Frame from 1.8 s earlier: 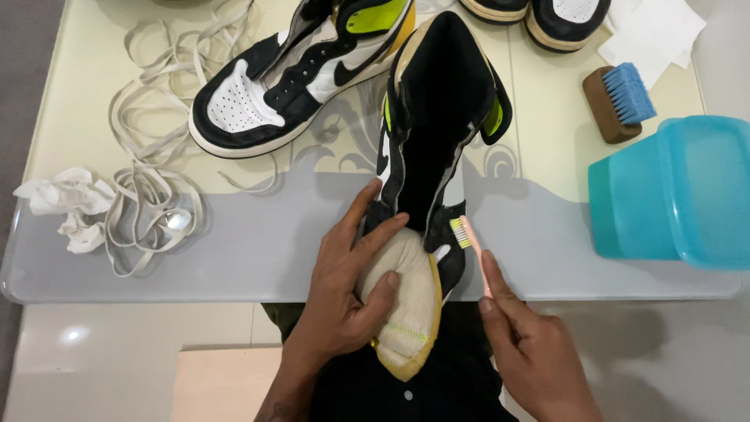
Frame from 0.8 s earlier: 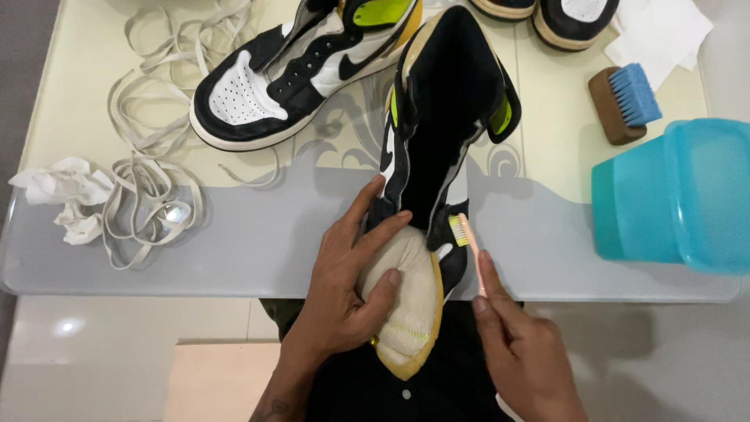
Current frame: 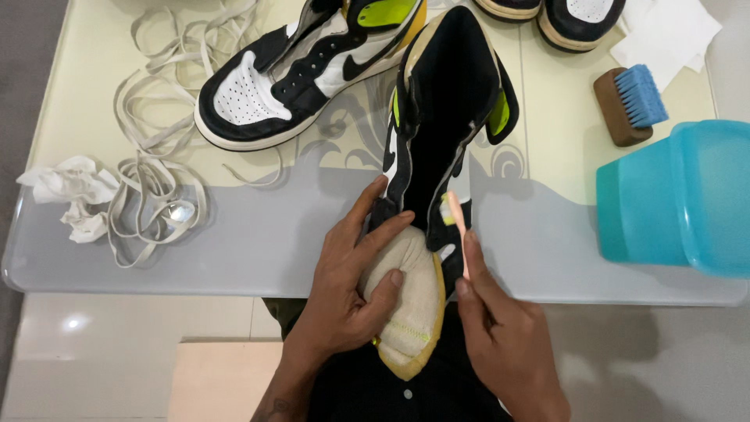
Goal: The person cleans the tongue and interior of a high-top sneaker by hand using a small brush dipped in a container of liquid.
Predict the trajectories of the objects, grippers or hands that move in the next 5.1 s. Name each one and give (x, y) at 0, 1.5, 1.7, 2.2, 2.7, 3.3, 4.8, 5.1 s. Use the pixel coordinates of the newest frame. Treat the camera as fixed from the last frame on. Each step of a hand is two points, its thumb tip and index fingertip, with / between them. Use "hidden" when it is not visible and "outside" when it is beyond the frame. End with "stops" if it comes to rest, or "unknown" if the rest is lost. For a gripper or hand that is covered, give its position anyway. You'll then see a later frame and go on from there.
pink toothbrush: (463, 229) (459, 238) (471, 255) (480, 248) (472, 247) (482, 237) (475, 222) (476, 222)
right hand: (464, 291)/(471, 239) (462, 302)/(467, 254) (480, 319)/(482, 266) (489, 311)/(492, 261) (480, 307)/(485, 259) (487, 294)/(491, 246) (479, 276)/(483, 228) (479, 277)/(484, 226)

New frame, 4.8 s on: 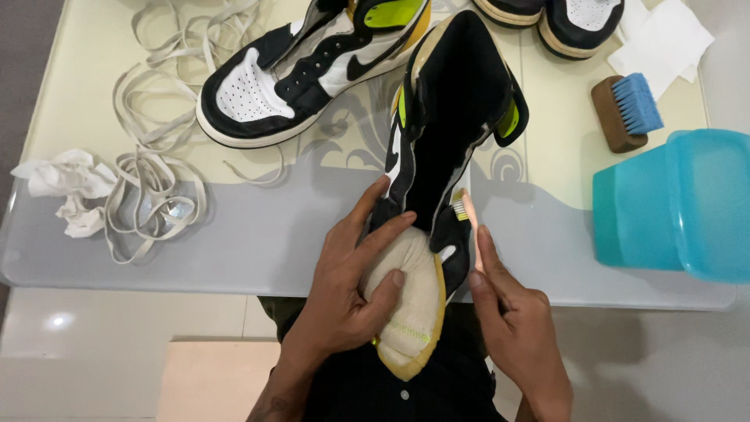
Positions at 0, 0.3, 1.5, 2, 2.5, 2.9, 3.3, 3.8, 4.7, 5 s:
pink toothbrush: (475, 225) (476, 225) (475, 220) (475, 201) (478, 195) (479, 194) (483, 197) (468, 219) (470, 251) (470, 218)
black, white and yellow high-top sneaker: (431, 186) (433, 186) (432, 186) (438, 168) (436, 166) (435, 164) (436, 166) (440, 179) stops
left hand: (399, 271)/(411, 217) (399, 271)/(411, 216) (397, 271)/(412, 215) (404, 253)/(415, 202) (400, 252)/(412, 205) (403, 242)/(414, 199) (403, 247)/(415, 203) stops
right hand: (478, 279)/(483, 230) (478, 279)/(483, 229) (478, 274)/(483, 224) (477, 256)/(486, 205) (475, 250)/(488, 196) (479, 255)/(491, 206) (478, 256)/(493, 205) (477, 276)/(477, 226) (475, 313)/(478, 262) (475, 275)/(479, 225)

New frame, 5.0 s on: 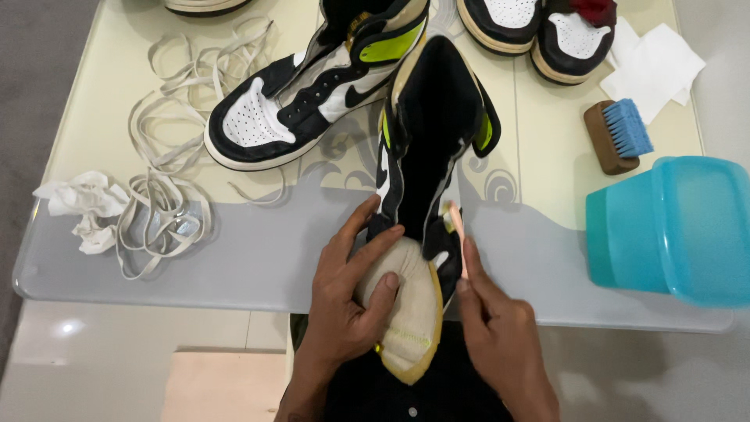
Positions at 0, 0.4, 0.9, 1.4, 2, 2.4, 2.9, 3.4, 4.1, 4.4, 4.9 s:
pink toothbrush: (462, 238) (464, 249) (466, 247) (466, 260) (462, 240) (466, 253) (464, 255) (464, 240) (467, 252) (472, 265) (467, 270)
right hand: (466, 293)/(470, 244) (472, 301)/(473, 255) (473, 304)/(474, 254) (474, 313)/(472, 266) (468, 292)/(472, 243) (475, 311)/(477, 263) (474, 312)/(473, 264) (475, 291)/(475, 246) (478, 304)/(476, 255) (486, 324)/(481, 272) (480, 325)/(474, 276)

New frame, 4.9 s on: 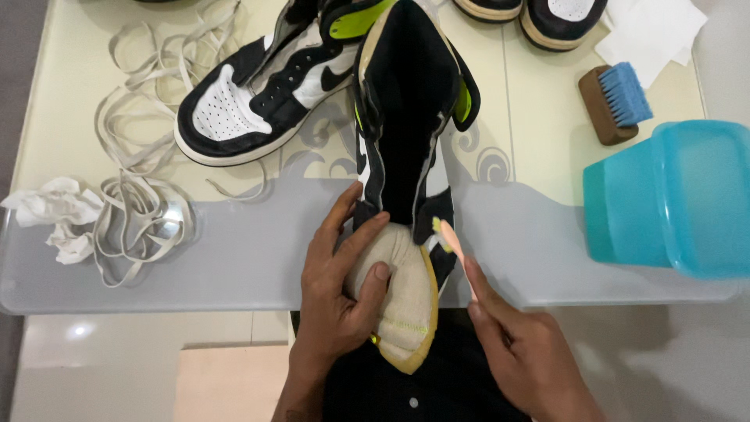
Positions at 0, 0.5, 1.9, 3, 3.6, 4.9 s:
pink toothbrush: (461, 256) (463, 246) (450, 229) (457, 247) (468, 255) (455, 220)
left hand: (382, 263)/(384, 217) (382, 261)/(386, 217) (367, 287)/(385, 264) (403, 311)/(425, 286) stops
right hand: (476, 311)/(467, 261) (476, 303)/(473, 251) (461, 288)/(460, 235) (472, 300)/(466, 252) (483, 307)/(476, 259) (463, 273)/(463, 222)

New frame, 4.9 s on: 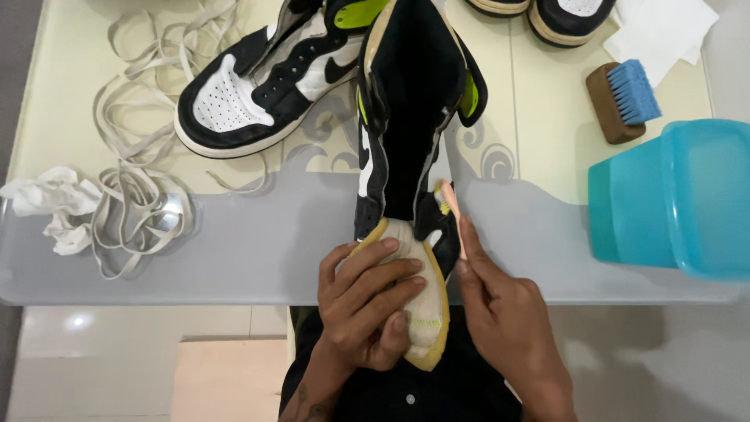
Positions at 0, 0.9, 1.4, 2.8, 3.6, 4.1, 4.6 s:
pink toothbrush: (457, 217) (466, 253) (449, 261) (463, 237) (451, 223) (460, 242) (464, 245)
right hand: (464, 271)/(464, 219) (478, 308)/(475, 256) (469, 328)/(460, 267) (473, 297)/(472, 242) (463, 279)/(459, 221) (472, 298)/(468, 243) (472, 301)/(470, 248)

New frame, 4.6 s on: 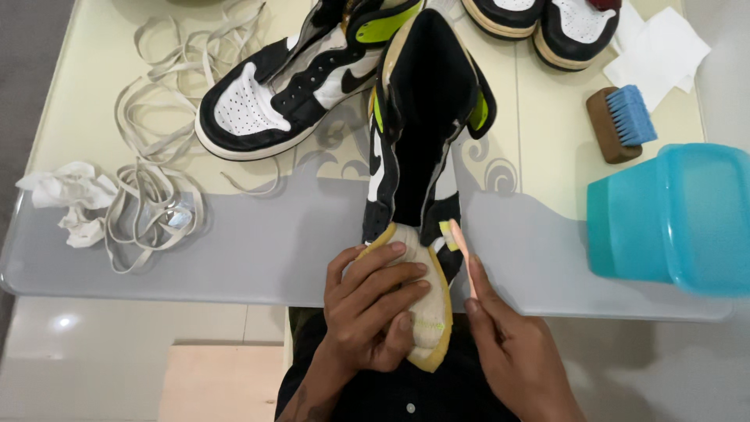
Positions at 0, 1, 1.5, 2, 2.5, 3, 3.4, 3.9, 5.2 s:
pink toothbrush: (466, 254) (465, 249) (464, 242) (465, 239) (463, 223) (460, 216) (457, 222) (462, 229) (458, 218)
left hand: (405, 313)/(427, 287) (411, 284)/(430, 280) (402, 285)/(421, 281) stops
right hand: (474, 309)/(473, 257) (473, 305)/(472, 253) (473, 298)/(472, 247) (473, 295)/(474, 242) (469, 279)/(473, 227) (465, 267)/(466, 215) (463, 277)/(463, 219) (468, 286)/(468, 232) (464, 267)/(464, 213)

